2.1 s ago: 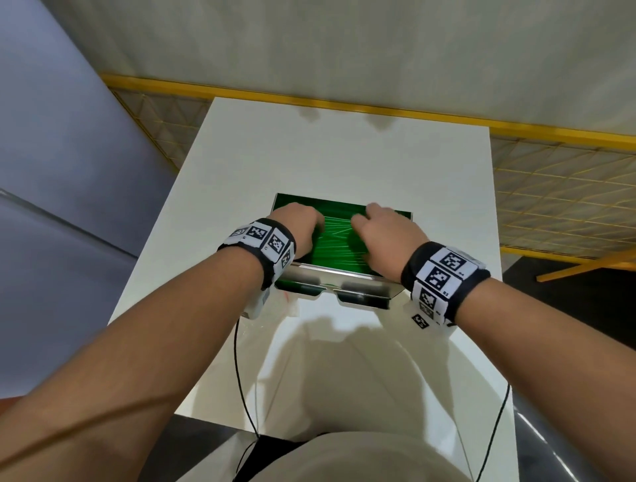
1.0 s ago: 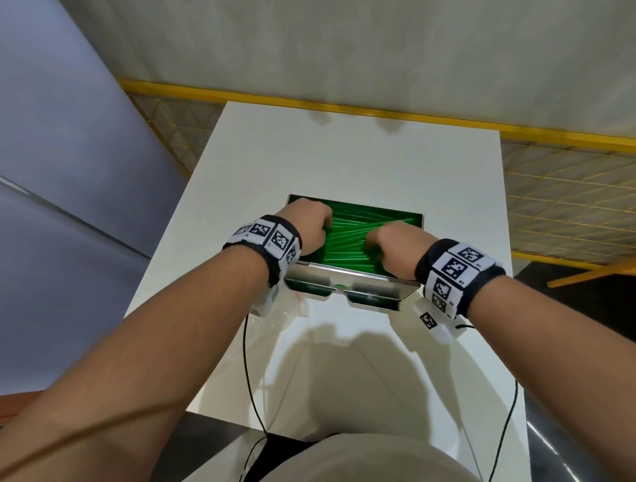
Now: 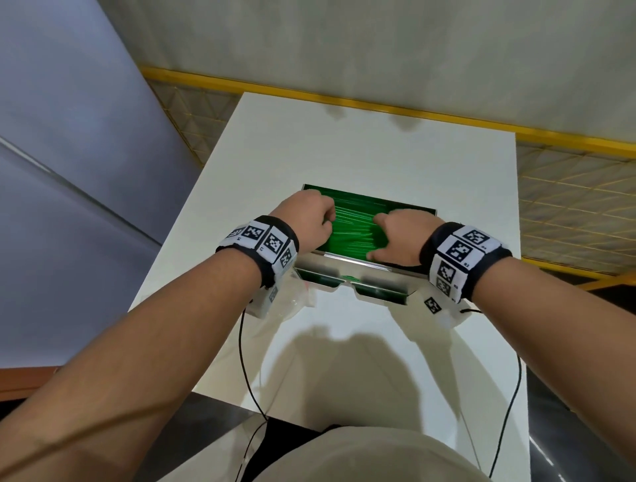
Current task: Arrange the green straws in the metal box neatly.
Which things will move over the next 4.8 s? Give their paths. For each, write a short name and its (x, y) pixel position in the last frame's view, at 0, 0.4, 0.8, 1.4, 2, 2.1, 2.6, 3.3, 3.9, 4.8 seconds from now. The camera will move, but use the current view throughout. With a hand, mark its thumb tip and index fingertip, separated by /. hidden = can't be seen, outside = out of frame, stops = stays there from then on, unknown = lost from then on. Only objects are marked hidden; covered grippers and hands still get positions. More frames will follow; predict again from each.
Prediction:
left hand: (327, 221)/(331, 220) (346, 233)/(338, 238) (338, 229)/(335, 235) (343, 222)/(346, 212) (361, 249)/(339, 255) (361, 247)/(337, 249) (360, 254)/(336, 252) (355, 269)/(340, 233) (350, 276)/(327, 261) (294, 249)/(298, 241)
right hand: (370, 253)/(380, 231) (410, 246)/(390, 240) (395, 238)/(381, 231) (407, 239)/(382, 227) (393, 243)/(385, 239) (395, 244)/(384, 239) (396, 241)/(374, 246) (397, 251)/(381, 236) (392, 256)/(381, 263) (376, 240)/(377, 219)

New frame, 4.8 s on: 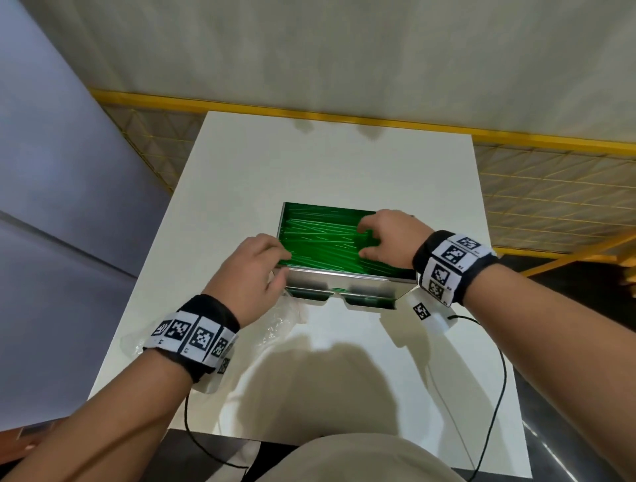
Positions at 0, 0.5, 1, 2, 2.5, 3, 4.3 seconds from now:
pile of green straws: (333, 241) (332, 242) (331, 243) (359, 255) (328, 246) stops
small bundle of green straws: hidden hidden hidden (366, 224) (300, 188) (299, 196) (320, 192)
left hand: (284, 271)/(286, 261) (276, 269)/(279, 258) (282, 262)/(286, 249) (348, 236)/(332, 226) (269, 196)/(253, 196) (265, 206)/(250, 207) (288, 202)/(271, 201)
right hand: (362, 251)/(360, 231) (379, 245)/(371, 240) (366, 258)/(371, 249) (408, 245)/(418, 231) (377, 253)/(379, 255) (384, 245)/(380, 249) (368, 249)/(370, 251)

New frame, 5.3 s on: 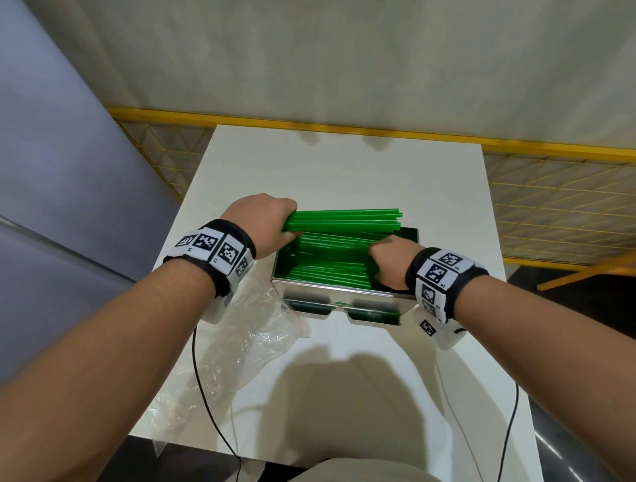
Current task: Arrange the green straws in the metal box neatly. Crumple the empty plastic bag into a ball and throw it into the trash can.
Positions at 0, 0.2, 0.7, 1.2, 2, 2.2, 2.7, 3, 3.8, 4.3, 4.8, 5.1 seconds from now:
pile of green straws: (333, 261) (331, 261) (328, 261) (347, 274) (331, 257) (331, 257) (329, 257) (345, 259) stops
small bundle of green straws: (336, 221) (336, 220) (336, 218) (351, 247) hidden hidden hidden hidden hidden hidden hidden hidden
clear plastic bag: (235, 350) (235, 350) (235, 350) (235, 350) (235, 350) (235, 350) (203, 357) (203, 364) (47, 382) outside outside outside
left hand: (299, 228)/(283, 223) (300, 229)/(284, 223) (298, 227)/(284, 220) (318, 249)/(304, 242) (289, 226)/(291, 220) (254, 245)/(251, 241) (246, 379)/(217, 326) (196, 356)/(211, 340) (178, 330)/(181, 330) (139, 337)/(156, 271) (126, 317)/(181, 289) (172, 297)/(189, 298)
right hand: (378, 271)/(381, 267) (383, 270)/(379, 272) (381, 264)/(374, 266) (411, 260)/(408, 266) (376, 258)/(366, 255) (381, 265)/(370, 260) (371, 261)/(368, 259) (331, 331)/(338, 334) (139, 324)/(121, 270) (129, 290)/(105, 258) (135, 326)/(132, 288) (154, 303)/(149, 284)

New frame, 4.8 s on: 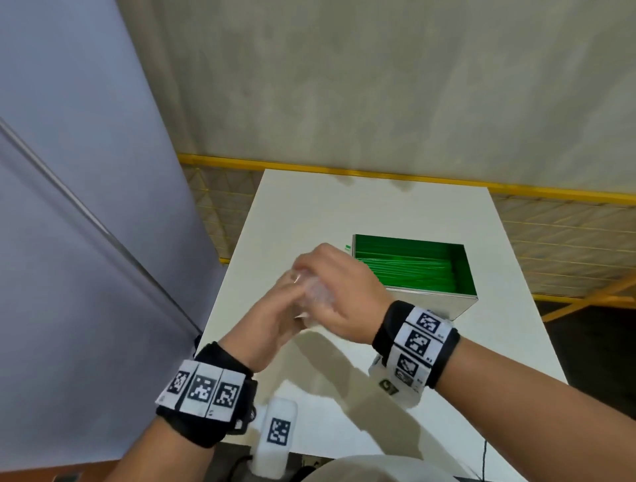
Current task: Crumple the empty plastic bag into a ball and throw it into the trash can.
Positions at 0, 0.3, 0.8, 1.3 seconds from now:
clear plastic bag: (313, 293) (326, 290) (404, 317) (566, 366)
left hand: (311, 281)/(326, 272) (340, 269)/(345, 273) (377, 296)/(390, 301) (529, 370)/(526, 369)
right hand: (303, 295)/(293, 269) (323, 275)/(317, 262) (387, 310)/(377, 283) (529, 374)/(502, 352)

